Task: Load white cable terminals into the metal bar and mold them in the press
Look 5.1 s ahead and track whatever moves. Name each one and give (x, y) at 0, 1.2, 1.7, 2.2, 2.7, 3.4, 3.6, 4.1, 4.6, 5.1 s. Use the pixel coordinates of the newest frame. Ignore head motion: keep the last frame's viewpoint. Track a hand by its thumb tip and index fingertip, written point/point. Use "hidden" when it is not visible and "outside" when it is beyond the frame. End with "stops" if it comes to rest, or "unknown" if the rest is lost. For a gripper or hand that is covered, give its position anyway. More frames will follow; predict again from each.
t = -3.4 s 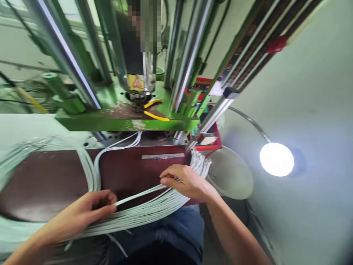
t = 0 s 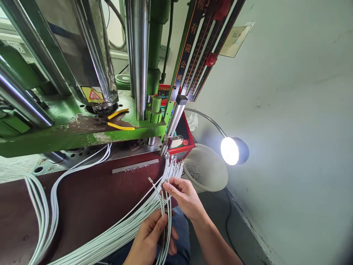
flat metal bar: (135, 166) (135, 166) (132, 168) (154, 178) (149, 185) (149, 184) (154, 181) (150, 184) (147, 184) (157, 181)
small bunch of white cables: (166, 217) (163, 221) (145, 219) (145, 227) (149, 231) (155, 226) (155, 225) (154, 233) (152, 233) (160, 228)
left hand: (169, 213)/(175, 232) (164, 203)/(170, 224) (143, 200)/(148, 195) (149, 196)/(152, 207) (155, 201)/(158, 209) (154, 202)/(157, 204) (148, 200)/(150, 203) (153, 197)/(150, 214) (153, 194)/(152, 209) (152, 200)/(155, 202)
right hand: (163, 184)/(164, 194) (145, 211)/(136, 204) (131, 172)/(132, 167) (146, 176)/(143, 173) (146, 182)/(138, 175) (147, 185)/(139, 177) (152, 181)/(143, 175) (148, 185)/(139, 176) (147, 186)/(138, 177) (154, 181)/(145, 174)

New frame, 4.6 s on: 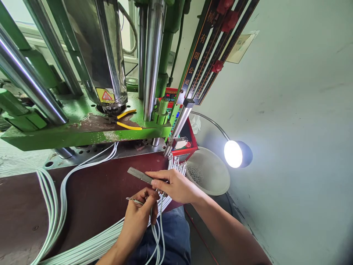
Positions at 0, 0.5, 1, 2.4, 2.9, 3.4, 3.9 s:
flat metal bar: (153, 182) (163, 180) (161, 182) (166, 175) (161, 177) stops
small bunch of white cables: (158, 228) (165, 224) (164, 224) (169, 223) (165, 222) stops
left hand: (159, 192)/(157, 206) (158, 197)/(161, 199) (160, 194)/(159, 204) (151, 187)/(151, 192) (150, 188)/(151, 198) (151, 186)/(151, 199) (157, 186)/(152, 200)
right hand: (153, 184)/(144, 174) (160, 179)/(151, 173) (162, 184)/(151, 177) (168, 178)/(158, 171) (162, 179)/(152, 174) (160, 181)/(150, 173) (161, 181)/(151, 176)

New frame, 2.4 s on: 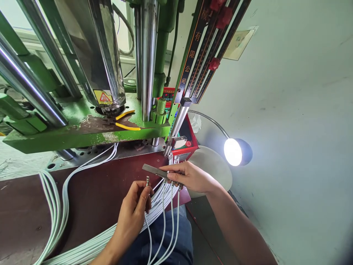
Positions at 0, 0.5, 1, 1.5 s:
flat metal bar: (165, 174) (159, 176) stops
small bunch of white cables: (168, 222) (164, 221) stops
left hand: (150, 187)/(150, 191) (149, 187)/(150, 198) stops
right hand: (167, 178)/(157, 170) (161, 179)/(151, 174) (159, 181)/(149, 173) (160, 181)/(150, 175)

